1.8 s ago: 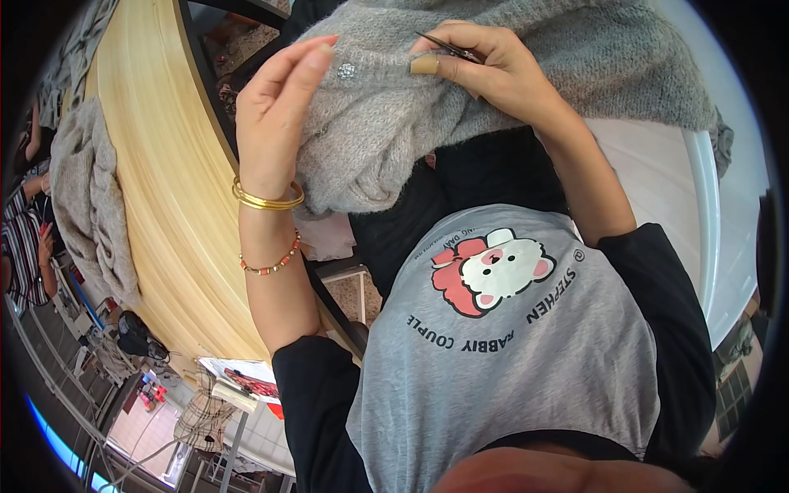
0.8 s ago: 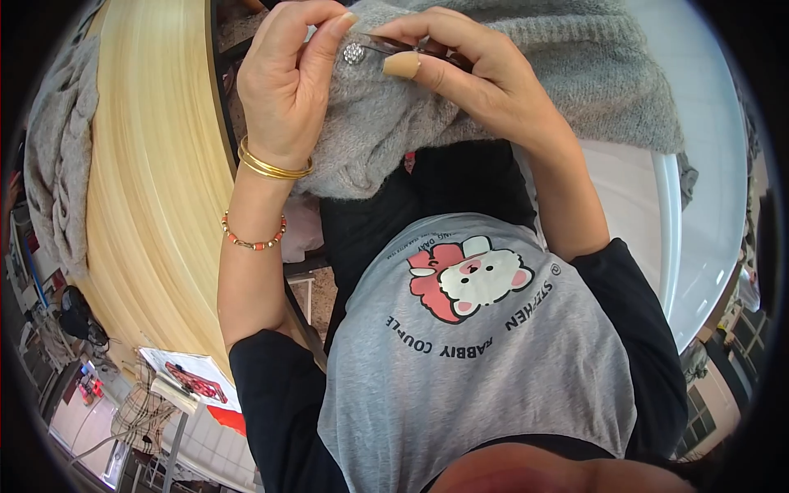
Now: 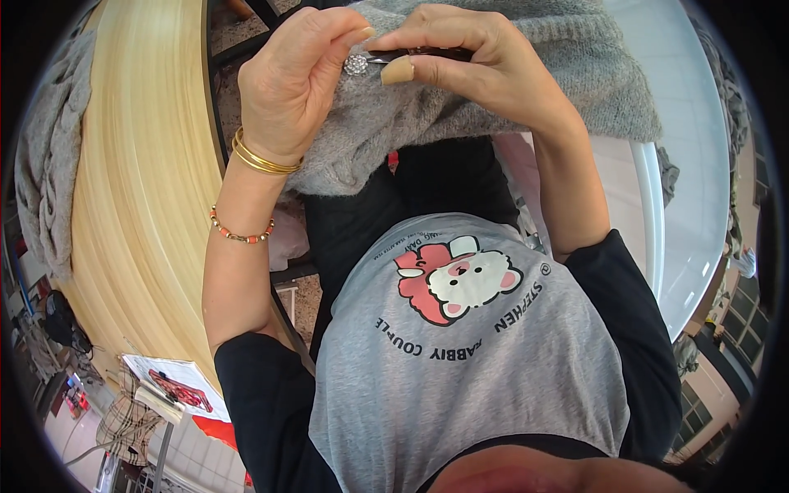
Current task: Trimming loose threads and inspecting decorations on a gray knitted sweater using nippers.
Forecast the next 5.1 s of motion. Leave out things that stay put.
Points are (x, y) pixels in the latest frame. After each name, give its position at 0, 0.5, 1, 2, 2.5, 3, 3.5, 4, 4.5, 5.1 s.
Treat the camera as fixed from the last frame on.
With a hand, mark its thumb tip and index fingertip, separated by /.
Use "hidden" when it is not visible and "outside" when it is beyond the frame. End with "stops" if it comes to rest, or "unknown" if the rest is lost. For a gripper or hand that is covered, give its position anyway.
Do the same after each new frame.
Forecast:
thread nippers: (417, 54) (409, 56) (423, 65) (494, 33) (488, 33) (501, 32) (491, 34) (438, 46) (397, 55) (403, 53)
gray knitted sweater with jeweled buttons: (432, 108) (426, 114) (416, 115) (440, 97) (441, 91) (443, 87) (438, 90) (423, 104) (405, 113) (411, 112)
left hand: (350, 37)/(360, 20) (342, 34)/(355, 18) (332, 16)/(339, 19) (353, 69)/(353, 46) (337, 55)/(341, 45) (358, 80)/(359, 54) (343, 50)/(349, 44) (316, 23)/(331, 12) (335, 24)/(340, 15) (337, 27)/(338, 14)
right hand: (402, 84)/(376, 52) (399, 72)/(381, 40) (394, 84)/(385, 67) (456, 22)/(453, 30) (457, 42)/(445, 48) (464, 38)/(454, 43) (470, 45)/(461, 47) (426, 45)/(420, 29) (386, 67)/(368, 32) (390, 64)/(372, 35)

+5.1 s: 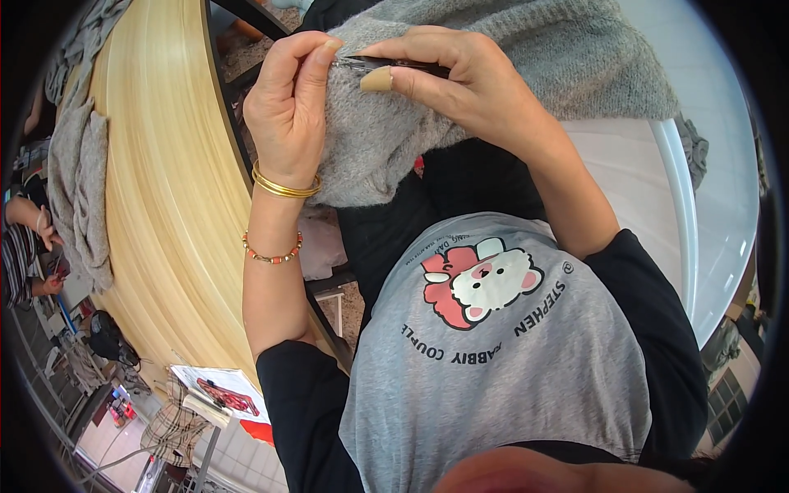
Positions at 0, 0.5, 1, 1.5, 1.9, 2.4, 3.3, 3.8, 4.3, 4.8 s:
thread nippers: (401, 64) (400, 70) (406, 70) (414, 71) (406, 72) (487, 14) (509, 16) (502, 18) stops
gray knitted sweater with jeweled buttons: (419, 121) (416, 125) (423, 126) (421, 33) (417, 43) (443, 88) (459, 85) (452, 85) (462, 83) (459, 84)
right hand: (390, 78)/(368, 52) (389, 85)/(368, 57) (393, 84)/(373, 59) (408, 87)/(389, 70) (400, 90)/(383, 73) (461, 21)/(464, 32) (470, 21)/(464, 27) (472, 23)/(466, 30) (468, 17)/(464, 29) (463, 24)/(459, 34)

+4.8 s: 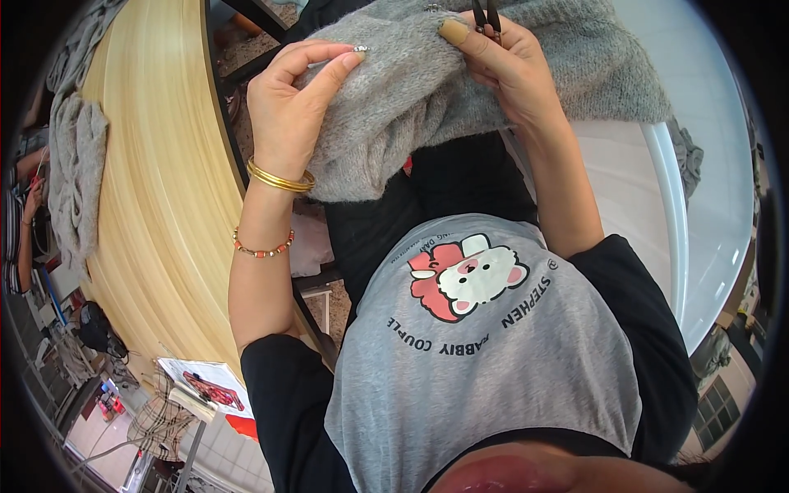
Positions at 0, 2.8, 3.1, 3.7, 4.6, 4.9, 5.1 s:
thread nippers: (487, 20) (350, 54) (379, 39) (452, 31) (447, 30) (461, 26) (469, 26)
gray knitted sweater with jeweled buttons: (444, 84) (420, 117) (418, 119) (430, 97) stops
left hand: (354, 62)/(349, 52) (290, 54)/(292, 39) (288, 46)/(294, 35) (284, 43)/(313, 39) (305, 50)/(325, 48) (308, 67)/(323, 61) (329, 100)/(328, 75)
right hand: (450, 24)/(446, 34) (355, 77)/(339, 57) (356, 50)/(333, 38) (412, 36)/(419, 45) (406, 51)/(409, 55) (427, 28)/(432, 40) (438, 24)/(440, 34)

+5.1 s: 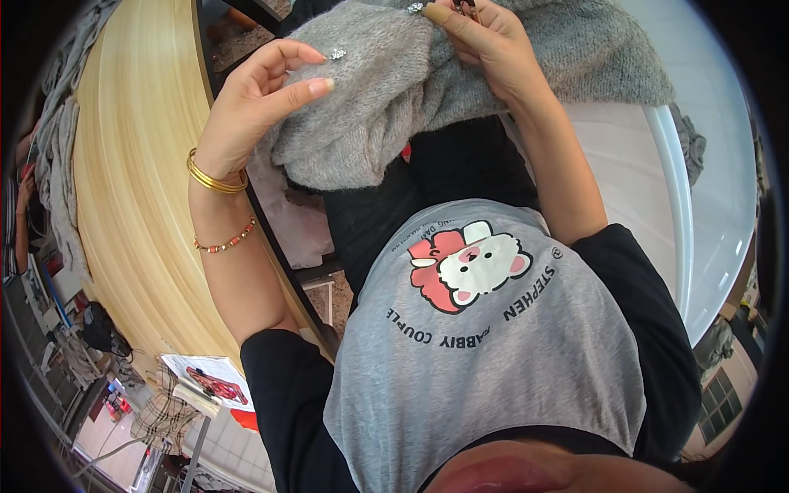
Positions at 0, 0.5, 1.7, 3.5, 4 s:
thread nippers: (466, 7) (466, 9) (377, 54) (561, 144) (647, 128)
gray knitted sweater with jeweled buttons: (432, 76) (432, 77) (404, 121) (56, 123) (107, 141)
left hand: (324, 85)/(322, 60) (319, 67)/(321, 62) (314, 41)/(309, 35) unknown
right hand: (434, 6)/(436, 16) (431, 6)/(437, 17) (360, 77)/(360, 44) (523, 187)/(510, 168) (646, 149)/(633, 118)

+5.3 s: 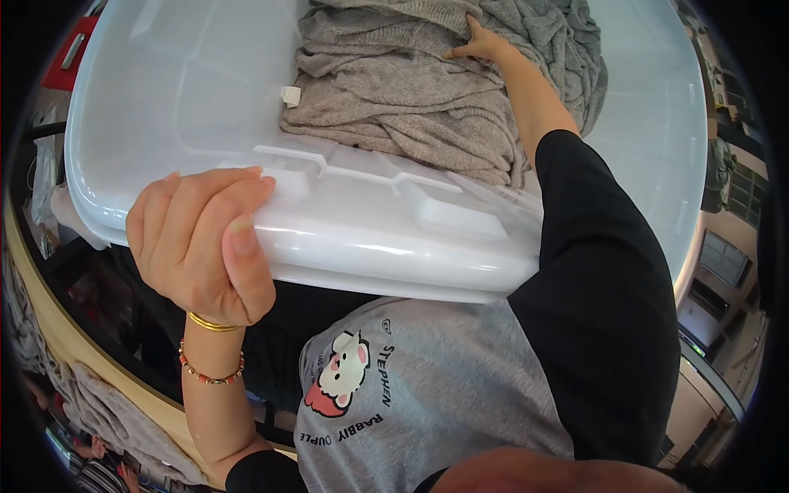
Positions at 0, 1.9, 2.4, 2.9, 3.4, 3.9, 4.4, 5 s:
thread nippers: hidden hidden hidden hidden (292, 438) (502, 408) (273, 424) (293, 337)
bundle of gray knitted sweaters: (413, 86) (668, 127) (331, 347) (218, 394) (241, 400) (286, 492) (216, 404) (239, 380)

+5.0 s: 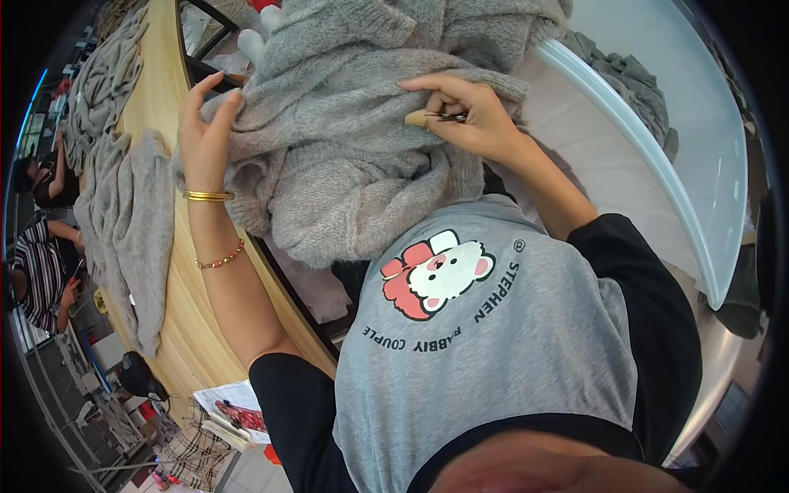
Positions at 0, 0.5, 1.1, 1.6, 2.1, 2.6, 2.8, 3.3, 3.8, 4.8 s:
thread nippers: (444, 117) (477, 83) (367, 68) (333, 93) (282, 87) (249, 97) (264, 97) (269, 95) (278, 93) (283, 93)
bundle of gray knitted sweaters: (370, 129) (381, 111) (333, 139) (315, 149) (315, 152) (274, 140) (284, 141) (296, 138) (300, 137) (311, 143)
left hand: (230, 96)/(214, 79) outside (180, 70)/(225, 27) (241, 113)/(236, 84) (246, 114)/(244, 107) (225, 123)/(225, 115) (224, 121)/(227, 116) (236, 118)/(237, 116) (252, 110)/(250, 109) (253, 113)/(251, 112)
right hand: (431, 119)/(406, 80) (435, 85)/(421, 43) (317, 85)/(300, 12) (314, 105)/(271, 70) (295, 119)/(251, 81) (271, 122)/(235, 99) (272, 110)/(249, 86) (278, 98)/(265, 85) (283, 99)/(280, 88) (290, 98)/(289, 87)

